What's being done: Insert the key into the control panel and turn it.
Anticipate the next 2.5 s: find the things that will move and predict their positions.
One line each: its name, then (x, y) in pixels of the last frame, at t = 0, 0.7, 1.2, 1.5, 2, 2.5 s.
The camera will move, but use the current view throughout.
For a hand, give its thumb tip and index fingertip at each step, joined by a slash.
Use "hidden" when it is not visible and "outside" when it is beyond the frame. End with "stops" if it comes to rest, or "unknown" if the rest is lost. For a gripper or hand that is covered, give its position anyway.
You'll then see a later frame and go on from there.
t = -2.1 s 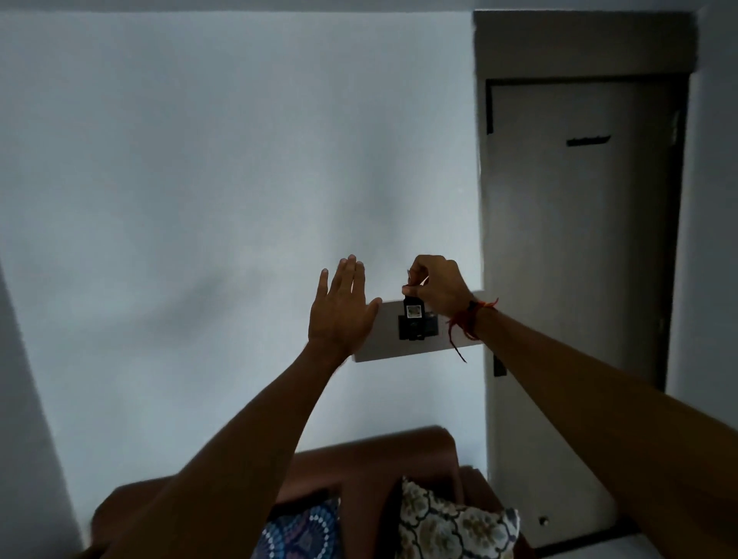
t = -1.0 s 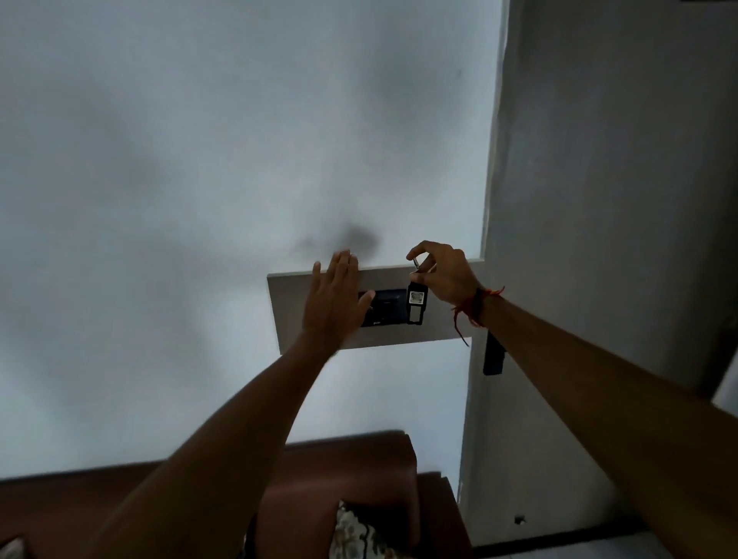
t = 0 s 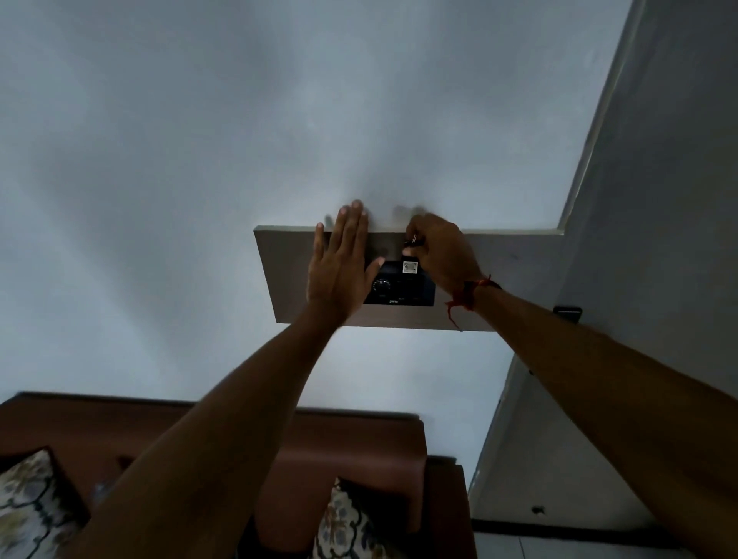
left hand: (379, 256)/(357, 212) (366, 264)/(343, 221) (369, 263)/(349, 220) stops

